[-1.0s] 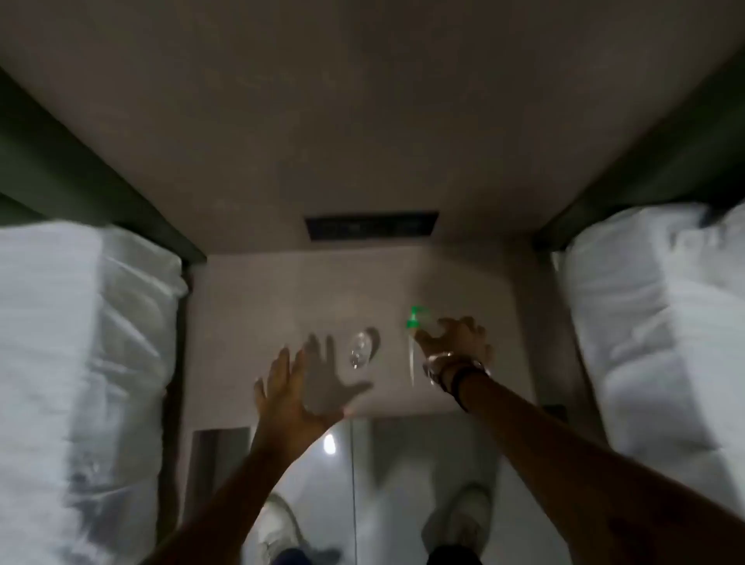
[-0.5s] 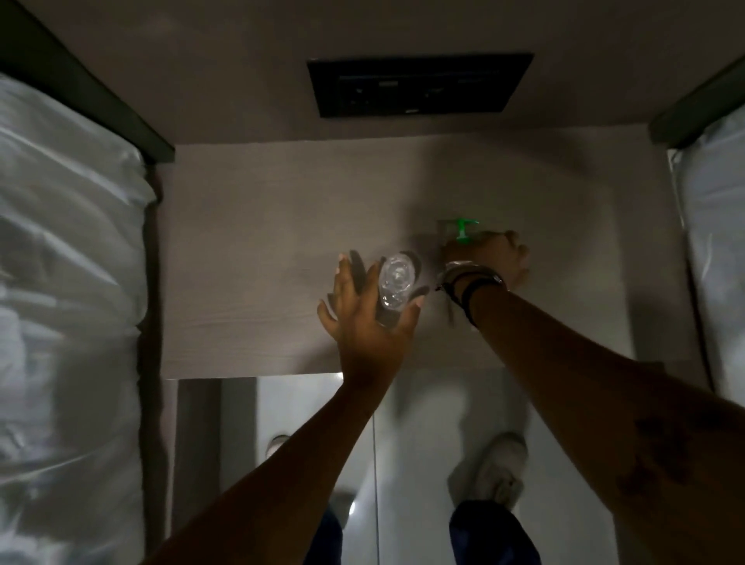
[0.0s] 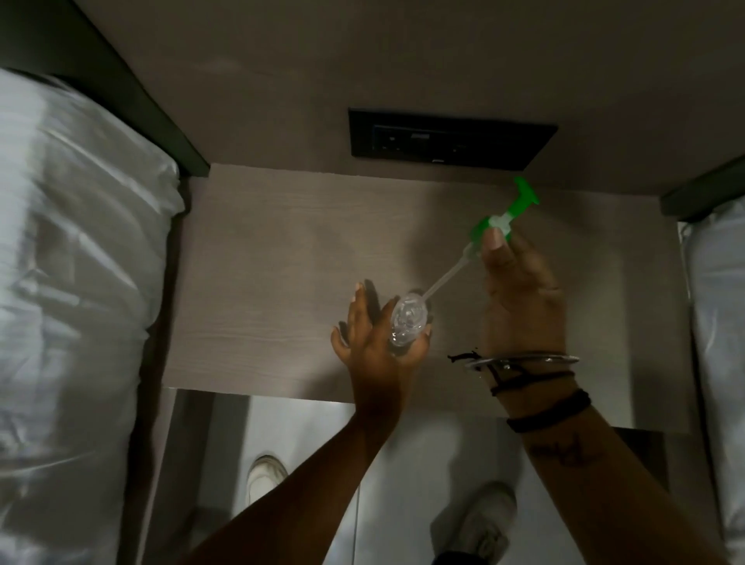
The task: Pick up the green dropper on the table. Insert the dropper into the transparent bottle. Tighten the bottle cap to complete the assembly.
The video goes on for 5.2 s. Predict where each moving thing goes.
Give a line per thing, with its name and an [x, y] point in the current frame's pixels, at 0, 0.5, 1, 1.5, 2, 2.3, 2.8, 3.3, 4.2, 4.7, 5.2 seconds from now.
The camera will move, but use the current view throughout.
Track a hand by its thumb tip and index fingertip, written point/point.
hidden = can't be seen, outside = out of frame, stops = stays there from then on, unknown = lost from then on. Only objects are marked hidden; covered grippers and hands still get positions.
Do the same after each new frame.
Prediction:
green pump dropper cap with tube: [498, 224] [411, 306] [415, 302] [419, 305] [417, 308] [413, 307] [414, 304] [421, 306] [412, 306] [418, 303] [427, 305]
left hand: [426, 332]/[397, 303] [415, 322]/[399, 305] [424, 327]/[404, 287] [406, 322]/[401, 293] [403, 323]/[400, 304] [419, 322]/[403, 300] [418, 329]/[404, 298] [422, 328]/[406, 303] [413, 330]/[395, 294] [426, 334]/[406, 302] [425, 335]/[409, 314]
right hand: [490, 229]/[487, 218] [400, 326]/[408, 289] [406, 321]/[406, 286] [395, 327]/[425, 294] [386, 334]/[420, 274] [393, 325]/[418, 287] [394, 325]/[408, 279] [393, 322]/[419, 297] [384, 327]/[419, 283] [393, 324]/[406, 293] [388, 318]/[414, 284]

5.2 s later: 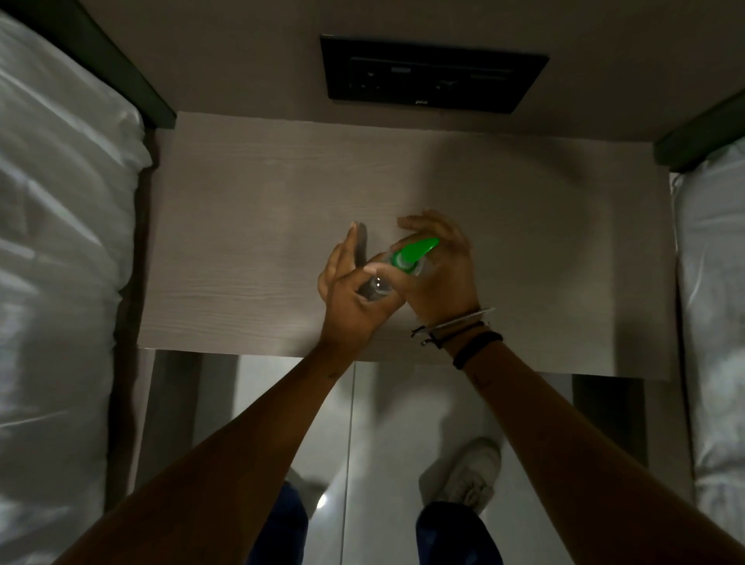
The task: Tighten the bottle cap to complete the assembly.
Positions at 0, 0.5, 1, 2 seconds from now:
left hand: [409, 288]/[392, 267] [410, 286]/[393, 248] [410, 288]/[394, 253] [387, 286]/[387, 252]
right hand: [368, 267]/[396, 233] [392, 267]/[399, 245] [384, 282]/[417, 242] [394, 252]/[413, 273]

